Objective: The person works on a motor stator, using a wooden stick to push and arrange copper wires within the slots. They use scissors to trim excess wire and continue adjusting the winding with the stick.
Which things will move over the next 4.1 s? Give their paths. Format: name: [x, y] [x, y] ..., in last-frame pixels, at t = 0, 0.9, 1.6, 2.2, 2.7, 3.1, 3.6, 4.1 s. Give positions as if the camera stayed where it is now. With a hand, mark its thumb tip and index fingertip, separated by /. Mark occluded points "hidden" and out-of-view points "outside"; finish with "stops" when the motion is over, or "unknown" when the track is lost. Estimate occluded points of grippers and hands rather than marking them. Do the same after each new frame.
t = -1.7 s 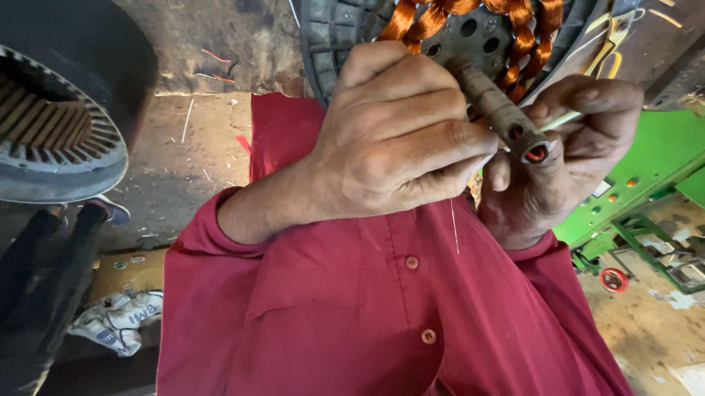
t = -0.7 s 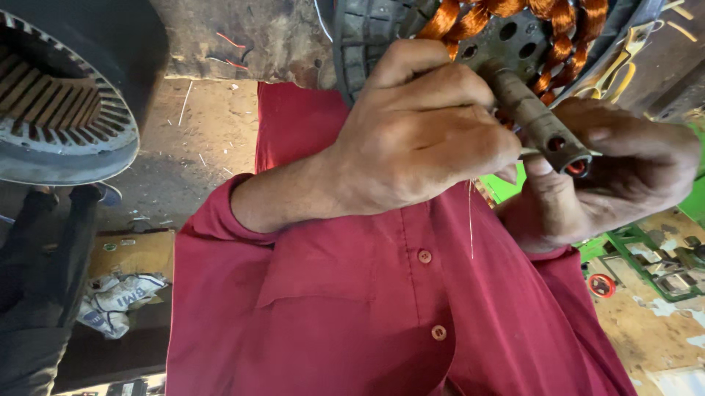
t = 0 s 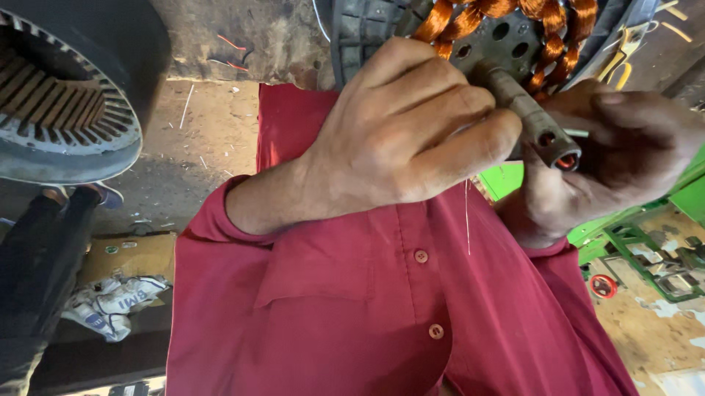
copper-wound fan stator with shaft: [498, 42] [530, 135] [573, 180] [597, 182] [594, 128] [602, 115] [595, 91] [611, 92]
white insulating sleeve: [571, 133] [518, 137] [538, 204] [550, 220] [575, 179] [575, 179] [585, 153] [578, 172]
left hand: [488, 125]/[507, 120] [507, 145]/[570, 123] [527, 174]/[548, 186] [514, 182]/[538, 189] [506, 181]/[521, 184] [487, 185]/[543, 189] [492, 198]/[589, 205] [510, 210]/[517, 216]
right hand: [527, 135]/[628, 104] [543, 148]/[630, 145] [598, 197]/[631, 203] [596, 203]/[675, 224] [700, 201]/outside [533, 201]/[562, 209] [601, 165]/[593, 138] [552, 193]/[574, 190]

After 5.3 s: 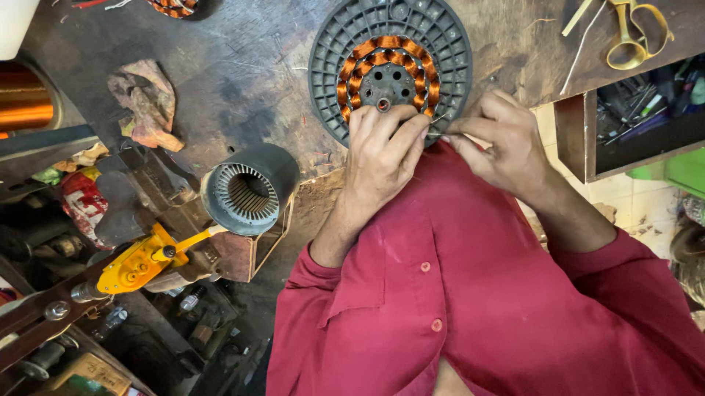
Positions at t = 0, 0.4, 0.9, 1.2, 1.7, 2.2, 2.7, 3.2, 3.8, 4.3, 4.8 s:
left hand: [423, 131]/[427, 117] [424, 134]/[430, 119] [429, 132]/[430, 123] [428, 132]/[430, 123] [427, 137]/[426, 128] [422, 141]/[422, 130] [415, 149]/[419, 134] [413, 145]/[412, 134] [407, 142]/[409, 134] [405, 138]/[412, 129] [406, 135]/[412, 127]
right hand: [455, 142]/[453, 127] [447, 131]/[453, 124] [453, 117]/[458, 116] [454, 120]/[459, 116] [443, 111]/[446, 110] [442, 122]/[440, 115] [430, 147]/[428, 142] [445, 124]/[442, 130] [430, 145]/[437, 134] [428, 145]/[438, 136] [434, 130]/[434, 130]

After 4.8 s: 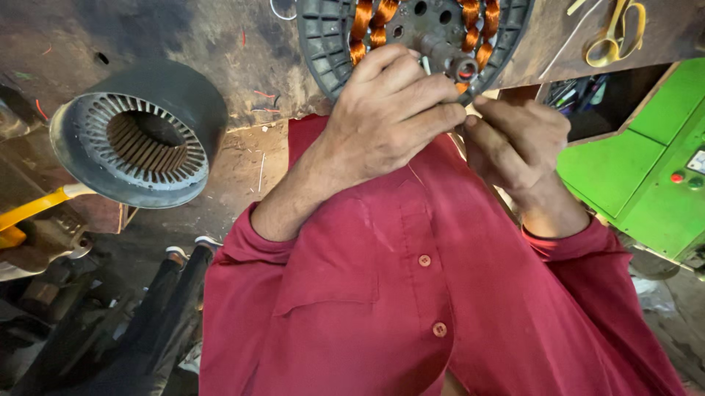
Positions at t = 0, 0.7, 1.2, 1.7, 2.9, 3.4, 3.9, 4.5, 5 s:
copper-wound fan stator with shaft: [425, 33] [426, 34] [425, 33] [428, 31] [427, 19] [431, 24] [430, 16] [430, 27] [432, 20]
left hand: [440, 116]/[454, 109] [440, 122]/[458, 111] [440, 118]/[459, 109] [441, 121]/[457, 112] [453, 123]/[460, 115] [457, 130]/[466, 120] [458, 125]/[466, 112] [460, 128]/[467, 120] [465, 127]/[468, 117]
right hand: [464, 112]/[475, 117] [461, 125]/[475, 113] [470, 108]/[482, 113] [471, 128]/[476, 134] [471, 124]/[469, 125] [470, 126]/[477, 121] [465, 122]/[474, 120] [463, 121]/[476, 122] [464, 132]/[480, 118]

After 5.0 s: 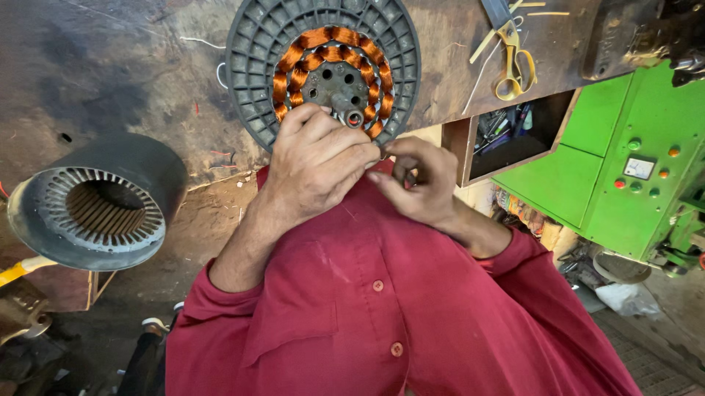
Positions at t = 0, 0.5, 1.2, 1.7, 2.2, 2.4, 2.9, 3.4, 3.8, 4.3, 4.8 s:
copper-wound fan stator with shaft: [333, 86] [331, 87] [330, 84] [332, 85] [332, 85] [334, 86] [337, 85] [337, 89] [331, 88] [322, 88] [316, 89]
left hand: [376, 161]/[374, 153] [369, 161]/[371, 151] [368, 161]/[369, 152] [369, 161]/[371, 154] [369, 160]/[370, 152] [364, 159]/[372, 151] [365, 160]/[373, 152] [364, 160]/[375, 152] [360, 158]/[369, 151] [350, 163]/[350, 144] [331, 170]/[300, 138]
right hand: [380, 166]/[391, 153] [384, 165]/[380, 169] [385, 154]/[385, 146] [386, 164]/[391, 157] [382, 159]/[390, 158] [400, 154]/[392, 166] [389, 167]/[394, 162] [382, 165]/[391, 150] [384, 163]/[391, 157] [392, 155]/[401, 134] [348, 147]/[349, 139]

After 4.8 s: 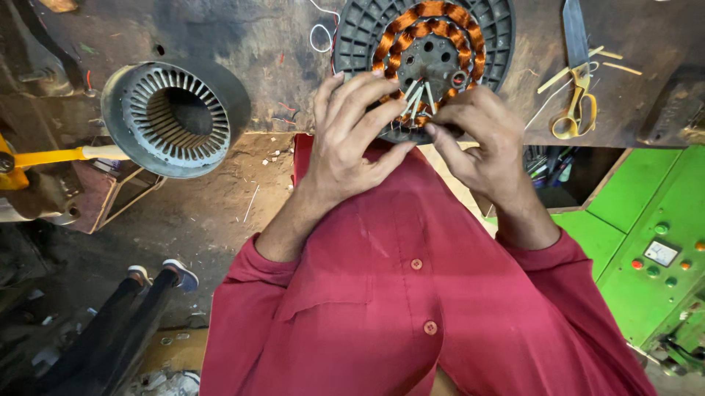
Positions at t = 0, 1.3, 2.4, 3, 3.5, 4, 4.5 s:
left hand: [409, 144]/[403, 101] [445, 127]/[445, 108] [433, 115]/[449, 100] [434, 125]/[438, 109] [435, 126]/[441, 114] [445, 131]/[447, 120] [440, 128]/[447, 115]
right hand: [433, 127]/[439, 119] [463, 115]/[467, 119] [455, 119]/[464, 115] [461, 128]/[470, 120] [457, 127]/[463, 124] [469, 118]/[481, 120] [461, 127]/[462, 126]

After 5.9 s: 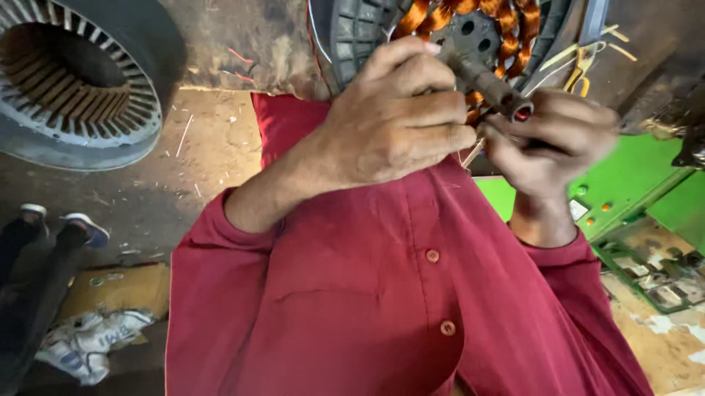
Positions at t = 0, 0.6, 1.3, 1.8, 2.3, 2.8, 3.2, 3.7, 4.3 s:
copper-wound fan stator with shaft: [465, 42] [471, 64] [474, 51] [476, 50] [479, 58] [477, 65] [491, 98] stops
left hand: [452, 153]/[466, 151] [447, 153]/[459, 151] [452, 155]/[464, 151] [448, 156]/[462, 155] [457, 148]/[477, 140] [459, 154]/[468, 145] [464, 204]/[476, 96] [424, 198]/[414, 150] [469, 166]/[480, 131]
right hand: [490, 130]/[502, 131] [506, 167]/[514, 177] [490, 160]/[493, 172] [478, 174]/[491, 170] [478, 163]/[488, 143] [489, 138]/[488, 145] [554, 199]/[542, 130] unknown

